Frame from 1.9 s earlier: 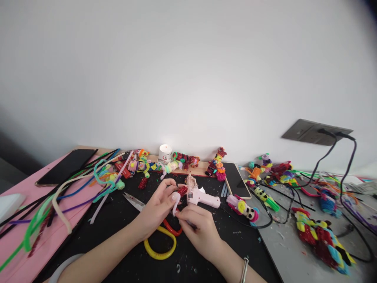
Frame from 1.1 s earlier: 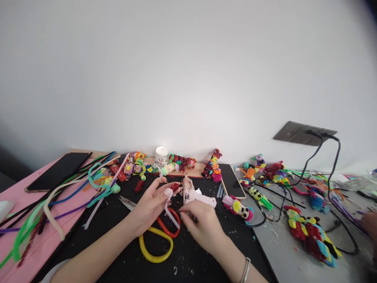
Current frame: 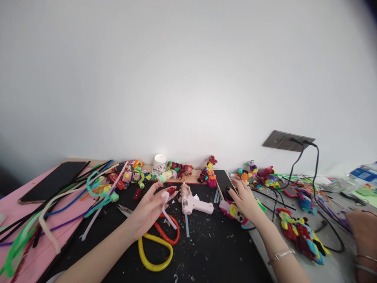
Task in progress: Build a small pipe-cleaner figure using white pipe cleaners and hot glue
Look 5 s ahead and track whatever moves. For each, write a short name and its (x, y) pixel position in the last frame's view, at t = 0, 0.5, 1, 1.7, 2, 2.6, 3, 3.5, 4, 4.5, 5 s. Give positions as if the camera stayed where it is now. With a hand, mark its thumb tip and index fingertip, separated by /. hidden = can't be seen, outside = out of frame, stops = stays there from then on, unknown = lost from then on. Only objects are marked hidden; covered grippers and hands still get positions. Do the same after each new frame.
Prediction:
right hand: (230, 189)/(230, 181) (237, 198)/(233, 187) (234, 189)/(229, 176) (228, 191)/(223, 178) (234, 192)/(228, 178) (240, 191)/(236, 177) (237, 189)/(233, 176) (240, 194)/(236, 178) (233, 193)/(228, 178) (182, 212)/(173, 205) (167, 229)/(159, 227)

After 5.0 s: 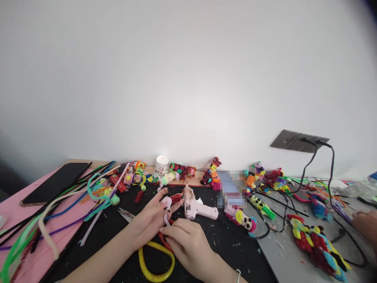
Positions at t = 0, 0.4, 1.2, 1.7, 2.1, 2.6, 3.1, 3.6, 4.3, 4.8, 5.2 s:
red and white pipe-cleaner figure: (168, 202) (168, 203) (167, 200) (170, 200) (172, 203) (175, 209) (178, 213) (178, 212) stops
left hand: (170, 200)/(168, 189) (169, 200)/(169, 186) (168, 198)/(167, 188) (171, 198)/(166, 190) (171, 206)/(169, 199) (173, 213)/(173, 209) (177, 216)/(177, 215) (175, 214)/(174, 216) (175, 213)/(176, 215) (175, 214)/(176, 213) (174, 213)/(175, 210)
right hand: (168, 237)/(160, 233) (172, 235)/(170, 231) (180, 232)/(170, 230) (184, 225)/(177, 223) (192, 209)/(191, 211) (191, 208)/(190, 209) (190, 207)/(191, 210) (188, 209)/(189, 213) (189, 210)/(189, 214) (191, 208)/(190, 214) (191, 209)/(191, 217)

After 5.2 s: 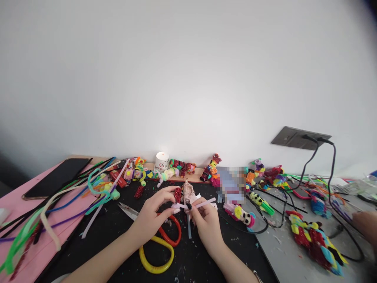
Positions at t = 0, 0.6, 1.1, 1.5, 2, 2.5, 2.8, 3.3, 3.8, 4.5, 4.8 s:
red and white pipe-cleaner figure: (177, 205) (182, 210) (166, 189) (161, 185) (167, 191) (168, 193) (168, 193) (167, 191) (166, 191) (171, 195) (171, 196)
left hand: (174, 208)/(174, 206) (178, 216)/(180, 225) (167, 188)/(163, 188) (161, 182)/(161, 180) (166, 188)/(165, 188) (168, 189)/(167, 190) (168, 189)/(167, 190) (167, 188)/(166, 188) (166, 187)/(165, 188) (168, 195)/(170, 194) (169, 197)/(172, 196)
right hand: (190, 205)/(190, 213) (193, 209)/(194, 223) (203, 209)/(198, 191) (199, 205)/(196, 196) (190, 206)/(188, 195) (189, 207)/(187, 196) (189, 207)/(187, 195) (189, 208)/(187, 196) (186, 213)/(181, 203) (198, 211)/(192, 194) (201, 202)/(198, 191)

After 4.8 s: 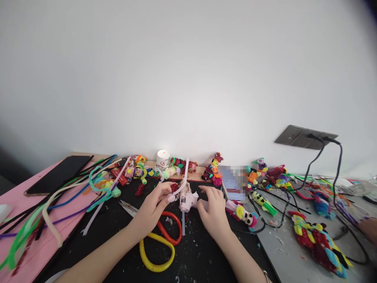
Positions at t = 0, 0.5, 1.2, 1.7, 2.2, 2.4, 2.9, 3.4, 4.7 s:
red and white pipe-cleaner figure: (173, 195) (171, 194) (172, 195) (180, 209) (174, 199) (172, 196) (172, 196) (175, 200) (180, 209)
left hand: (170, 195)/(173, 194) (169, 194)/(171, 192) (171, 195)/(173, 193) (178, 212)/(184, 214) (174, 196)/(174, 197) (172, 191)/(171, 194) (172, 190)/(170, 190) (176, 195)/(173, 195) (181, 207)/(181, 202)
right hand: (202, 201)/(199, 190) (223, 187)/(229, 178) (225, 182)/(234, 175) (197, 200)/(194, 195) (194, 203)/(194, 207) (191, 208)/(189, 212) (183, 219)/(176, 218) (180, 221)/(171, 222) (179, 224)/(168, 222)

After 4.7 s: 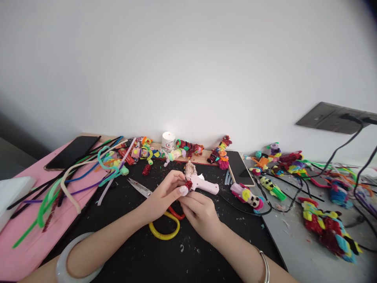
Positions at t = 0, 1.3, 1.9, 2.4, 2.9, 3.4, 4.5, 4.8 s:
left hand: (186, 187)/(187, 182) (185, 187)/(186, 181) (185, 186)/(185, 180) (184, 185)/(184, 179) (184, 185)/(183, 179) (184, 185)/(183, 178) (184, 189)/(181, 176) (184, 193)/(189, 189)
right hand: (184, 202)/(174, 200) (183, 204)/(174, 201) (183, 204)/(175, 201) (183, 204)/(175, 201) (183, 203)/(175, 201) (183, 204)/(174, 201) (192, 188)/(194, 191) (193, 187)/(195, 189)

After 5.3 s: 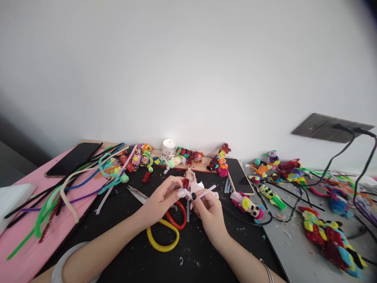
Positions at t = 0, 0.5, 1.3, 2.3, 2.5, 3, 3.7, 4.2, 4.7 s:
red and white pipe-cleaner figure: (183, 191) (184, 195) (186, 197) (187, 198) (189, 200) (178, 182) (171, 175) (172, 178) (173, 179)
pale pink hot glue gun: (194, 186) (194, 186) (194, 186) (194, 186) (194, 186) (194, 190) (204, 180) (204, 190) (204, 190)
left hand: (183, 191)/(184, 190) (185, 193)/(185, 193) (186, 203)/(186, 195) (184, 201)/(188, 202) (186, 206)/(192, 211) (177, 182)/(176, 180) (171, 175)/(170, 170) (173, 177)/(172, 172) (174, 180)/(173, 175)
right hand: (193, 195)/(193, 202) (190, 202)/(188, 208) (197, 195)/(197, 208) (196, 195)/(197, 208) (197, 194)/(199, 210) (201, 196)/(200, 181) (202, 191)/(202, 181) (196, 196)/(191, 187) unknown

